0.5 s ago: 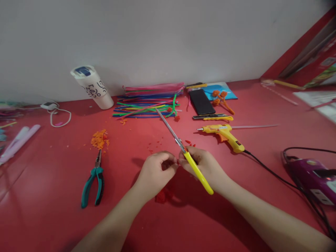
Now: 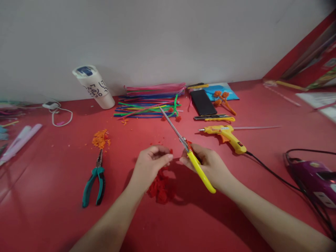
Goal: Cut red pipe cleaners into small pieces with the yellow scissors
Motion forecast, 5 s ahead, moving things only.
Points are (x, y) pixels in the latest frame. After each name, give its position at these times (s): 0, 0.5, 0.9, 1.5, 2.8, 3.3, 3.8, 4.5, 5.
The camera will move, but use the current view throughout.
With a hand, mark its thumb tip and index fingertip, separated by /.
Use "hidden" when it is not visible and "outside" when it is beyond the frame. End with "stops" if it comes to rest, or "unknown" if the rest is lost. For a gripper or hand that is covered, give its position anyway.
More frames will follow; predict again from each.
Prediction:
yellow-handled scissors: (188, 150) (182, 162) (181, 163) (181, 163) (194, 142) (185, 156) (181, 163) stops
small red pipe cleaner piece: (171, 152) (152, 136) (150, 136) (147, 136) (180, 161) (161, 145) (149, 138) stops
left hand: (172, 156)/(170, 155) (153, 142)/(153, 140) (152, 140)/(152, 139) (151, 141)/(151, 138) (180, 162)/(183, 164) (164, 148)/(162, 147) (151, 142)/(151, 141) stops
right hand: (180, 160)/(187, 160) (180, 168)/(188, 166) (179, 168)/(187, 166) (179, 169)/(188, 168) (181, 155)/(183, 157) (180, 166)/(188, 163) (179, 169)/(189, 167) stops

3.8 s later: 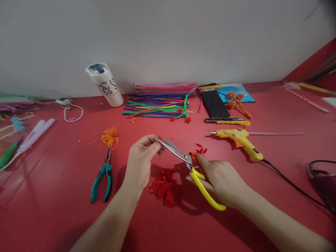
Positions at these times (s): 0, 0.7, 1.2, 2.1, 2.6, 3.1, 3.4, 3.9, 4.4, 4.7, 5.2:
yellow-handled scissors: (191, 166) (191, 167) (190, 165) (209, 144) (207, 144) (204, 148) (204, 147) (198, 155) (188, 163) stops
small red pipe cleaner piece: (160, 139) (158, 138) (158, 137) (191, 166) (193, 166) (190, 162) (191, 165) (179, 150) (159, 138) stops
left hand: (162, 143)/(162, 142) (161, 142)/(162, 141) (161, 141)/(161, 140) (194, 172)/(193, 172) (192, 167)/(189, 165) (189, 163)/(188, 166) (184, 168)/(186, 173) (180, 155)/(178, 153) (160, 143)/(160, 144) stops
right hand: (188, 173)/(199, 171) (188, 173)/(197, 171) (190, 170)/(199, 172) (190, 162)/(194, 167) (191, 160)/(195, 162) (191, 161)/(197, 165) (194, 161)/(198, 164) (192, 164)/(198, 165) (187, 170)/(195, 165) (186, 171)/(194, 165) (186, 172)/(196, 169)

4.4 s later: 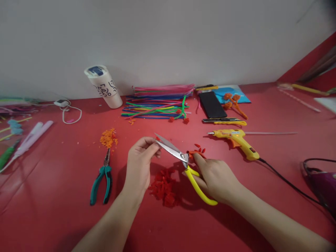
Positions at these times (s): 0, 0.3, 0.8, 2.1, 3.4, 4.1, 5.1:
yellow-handled scissors: (186, 163) (185, 164) (186, 165) (207, 143) hidden (199, 150) (186, 164)
small red pipe cleaner piece: (158, 139) (156, 139) (156, 138) (190, 165) (188, 160) (175, 148) (156, 138)
left hand: (159, 144)/(159, 144) (158, 144)/(157, 145) (158, 144)/(158, 143) (187, 168)/(187, 170) (188, 164)/(187, 167) (177, 152)/(175, 153) (158, 142)/(158, 142)
right hand: (186, 170)/(194, 165) (185, 172)/(193, 166) (185, 172)/(195, 169) (190, 158)/(193, 162) unknown

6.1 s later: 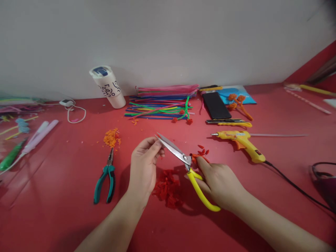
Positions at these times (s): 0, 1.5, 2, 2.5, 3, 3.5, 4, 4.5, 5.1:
yellow-handled scissors: (190, 166) hidden (212, 137) (202, 136) (197, 152) (199, 159) (198, 160) (195, 171) (195, 174)
small red pipe cleaner piece: (158, 137) (193, 163) hidden hidden hidden hidden hidden hidden hidden
small red pipe cleaner piece: hidden hidden hidden hidden (183, 163) (189, 172) (172, 152) (162, 147) (162, 147)
left hand: (161, 142)/(162, 141) (191, 167)/(193, 169) (174, 152)/(173, 162) (173, 165)/(178, 165) (181, 168)/(181, 169) (189, 177)/(187, 173) (173, 156)/(171, 157) (165, 152)/(165, 153) (164, 151)/(165, 151)

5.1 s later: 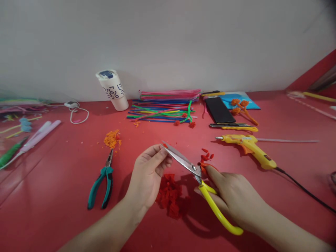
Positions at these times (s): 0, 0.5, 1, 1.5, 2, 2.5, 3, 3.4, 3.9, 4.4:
yellow-handled scissors: (200, 179) (201, 180) (200, 179) (208, 152) (205, 158) (202, 166) (199, 176) stops
small red pipe cleaner piece: (164, 146) (164, 145) (162, 144) (189, 168) (194, 176) (179, 157) (164, 145) stops
left hand: (167, 150)/(168, 151) (167, 150)/(168, 150) (166, 149)/(167, 149) (189, 170)/(191, 174) (198, 181)/(193, 179) (183, 164)/(181, 163) (167, 150)/(168, 150) stops
right hand: (200, 184)/(207, 182) (199, 185)/(208, 186) (199, 183)/(209, 185) (195, 169)/(195, 170) (196, 176)/(204, 178) (196, 180)/(206, 180) (200, 181)/(208, 181) (198, 182)/(207, 181) (200, 181)/(205, 179) (200, 182)/(207, 183)

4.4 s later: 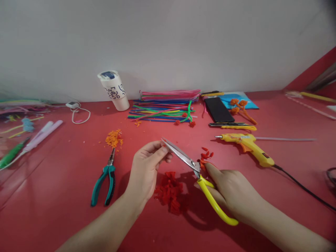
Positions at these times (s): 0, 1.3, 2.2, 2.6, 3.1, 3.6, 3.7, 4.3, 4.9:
yellow-handled scissors: (198, 174) (209, 153) (198, 174) (198, 174) (197, 174) (197, 174) (197, 173) (217, 148) (218, 151)
small red pipe cleaner piece: (163, 142) (196, 173) (164, 142) (164, 141) (163, 142) (162, 141) (162, 140) (194, 170) (196, 170)
left hand: (168, 147)/(169, 145) (200, 178)/(198, 176) (168, 148)/(168, 149) (167, 148)/(168, 148) (167, 148)/(167, 147) (167, 147)/(167, 147) (167, 147)/(167, 147) (196, 173)/(196, 176) (192, 173)/(190, 182)
right hand: (200, 179)/(207, 180) (196, 171)/(201, 174) (199, 180)/(205, 177) (200, 179)/(207, 180) (198, 180)/(207, 182) (198, 179)/(209, 182) (198, 178)/(210, 183) (198, 164)/(197, 168) (199, 165)/(203, 170)

